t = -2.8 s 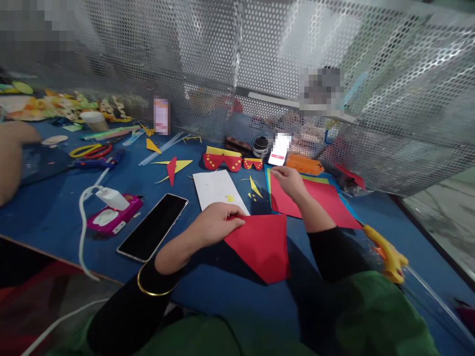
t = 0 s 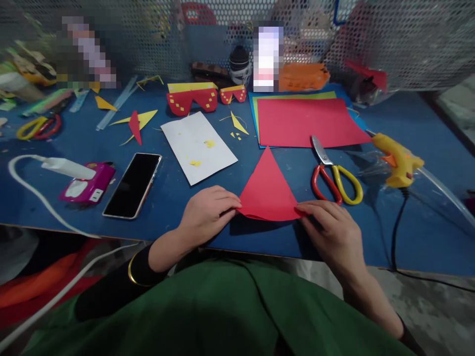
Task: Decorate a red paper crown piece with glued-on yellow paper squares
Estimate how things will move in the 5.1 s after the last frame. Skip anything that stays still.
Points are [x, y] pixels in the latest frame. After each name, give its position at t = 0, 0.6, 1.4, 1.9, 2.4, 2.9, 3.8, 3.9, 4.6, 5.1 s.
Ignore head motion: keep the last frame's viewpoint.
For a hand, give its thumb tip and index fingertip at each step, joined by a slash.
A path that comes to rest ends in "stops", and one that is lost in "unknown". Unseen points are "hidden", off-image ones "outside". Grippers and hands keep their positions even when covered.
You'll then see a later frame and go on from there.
red paper crown piece: [268, 191] [270, 178] [304, 151] [321, 159] [300, 170] [260, 196] [315, 142] [309, 144] [206, 85] [237, 164]
left hand: [238, 206]/[243, 210] [240, 190]/[238, 187] [293, 202]/[265, 140] [235, 146]/[231, 160] [214, 116]/[205, 118] [252, 115]/[237, 118] [192, 37]/[195, 73] [209, 65]/[216, 133] [308, 195]/[293, 173] [245, 161]/[244, 143]
right hand: [300, 212]/[294, 209] [305, 195]/[293, 193] [354, 146]/[343, 159] [443, 159]/[406, 162] unknown

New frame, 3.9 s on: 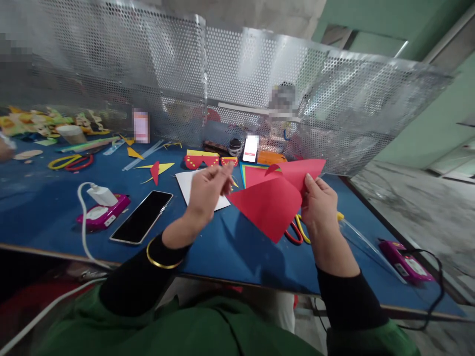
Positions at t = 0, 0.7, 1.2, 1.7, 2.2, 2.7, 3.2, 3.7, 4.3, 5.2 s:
red paper crown piece: [276, 196] [231, 166] [236, 204] [243, 208] [258, 215] [259, 222] [249, 232] [258, 227] [268, 223] [261, 227]
left hand: [234, 162]/[232, 185] [274, 219]/[267, 209] [242, 201]/[241, 191] [243, 205]/[243, 192] [237, 202]/[231, 198] [220, 232]/[218, 231] [213, 248]/[215, 238] [222, 232]/[223, 218] [214, 215]/[213, 214] [216, 216]/[222, 228]
right hand: [304, 172]/[304, 178] [247, 200]/[246, 196] [285, 209]/[290, 203] [284, 218]/[282, 218] [291, 218]/[296, 206] [289, 210]/[291, 197] unknown

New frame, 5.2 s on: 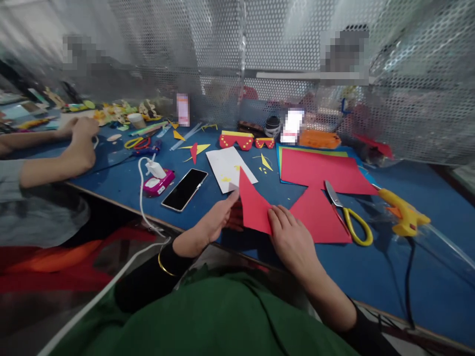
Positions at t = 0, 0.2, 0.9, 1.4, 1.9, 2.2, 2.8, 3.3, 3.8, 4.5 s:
red paper crown piece: [294, 214] [284, 220] [287, 224] [283, 222] [292, 217] [295, 217] [310, 207] [307, 203] [306, 198] [293, 199]
scissors with red and yellow handles: [347, 216] [347, 216] [347, 216] [343, 212] [338, 206] [339, 204] [351, 223] [351, 223] [351, 223] [348, 214]
left hand: [245, 195]/[250, 208] [245, 220]/[241, 206] [261, 264]/[261, 225] [260, 251]/[259, 226] [293, 223]/[283, 215] [290, 217]/[283, 218] [288, 196]/[285, 199] [283, 189]/[294, 183] [276, 191]/[277, 200] [280, 196]/[281, 194]
right hand: [274, 226]/[267, 212] [268, 249]/[272, 224] [281, 290]/[275, 269] [347, 235]/[347, 227] [337, 219]/[346, 217] [335, 216]/[343, 210] [333, 216]/[327, 210] [319, 221]/[318, 223] [330, 215]/[331, 214] [350, 220]/[340, 216]

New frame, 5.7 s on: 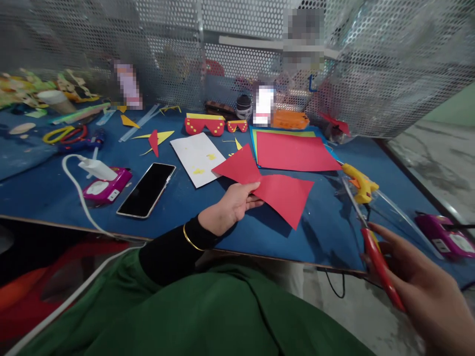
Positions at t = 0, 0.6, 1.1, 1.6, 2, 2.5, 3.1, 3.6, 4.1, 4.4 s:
scissors with red and yellow handles: [370, 240] [331, 272] [316, 260] [315, 255] [314, 255] [310, 252] [308, 251] stops
left hand: [261, 184]/[262, 183] [265, 195]/[262, 191] [267, 195]/[259, 192] [268, 196]/[254, 192] [267, 196]/[254, 193] [269, 196]/[261, 196] [269, 196]/[265, 196] [268, 195]/[266, 195] [263, 191]/[265, 191] [264, 193]/[266, 193]
right hand: [358, 257]/[363, 230] [364, 303]/[303, 264] [307, 263]/[290, 257] [300, 261]/[293, 266] [298, 258]/[288, 257] [296, 251]/[281, 250] [291, 252]/[288, 263] [294, 256]/[291, 266] [298, 256]/[291, 270] [299, 255]/[293, 270]

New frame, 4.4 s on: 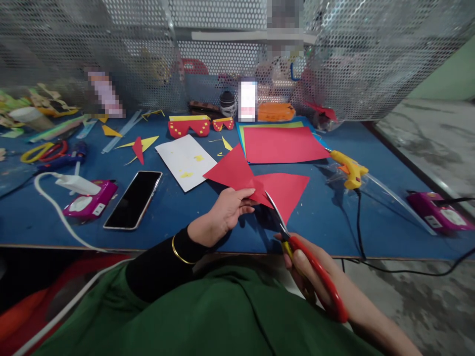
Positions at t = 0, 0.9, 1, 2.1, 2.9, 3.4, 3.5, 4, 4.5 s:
red paper crown piece: [256, 184] [245, 178] stops
scissors with red and yellow handles: [294, 247] [291, 243] [291, 243] [288, 241] [285, 237] [283, 235] [283, 235] [282, 233] [280, 229]
right hand: [289, 251]/[287, 266] [282, 241]/[283, 259] [280, 240]/[282, 258] [277, 243]/[269, 240] [274, 236]/[274, 247] [270, 232]/[273, 246] [271, 232]/[273, 246] [273, 228]/[274, 250] [268, 222]/[272, 243]

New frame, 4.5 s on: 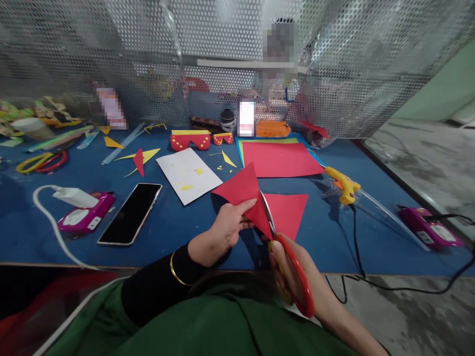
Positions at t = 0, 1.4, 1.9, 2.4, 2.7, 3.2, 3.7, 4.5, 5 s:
red paper crown piece: [243, 192] [243, 194] [235, 187] [223, 188] [214, 187] [217, 191] [218, 191] [226, 197] [264, 159]
red paper offcut: [287, 213] [287, 213] [287, 213] [273, 212] [271, 215] [276, 218] [282, 187] [288, 155] [288, 155]
scissors with red and yellow handles: [281, 246] [326, 237] [320, 221] [316, 234] stops
left hand: [257, 199]/[257, 201] [251, 201]/[252, 197] [246, 188]/[239, 181] [233, 184]/[227, 181] [228, 182]/[222, 183] [227, 183]/[227, 179] [228, 186]/[227, 180] [232, 187]/[231, 185] [211, 153]/[226, 170]
right hand: [269, 238]/[272, 260] [315, 236]/[325, 228] [317, 226]/[327, 231] [265, 265]/[268, 230] [280, 256]/[276, 235] [288, 243]/[275, 231] unknown

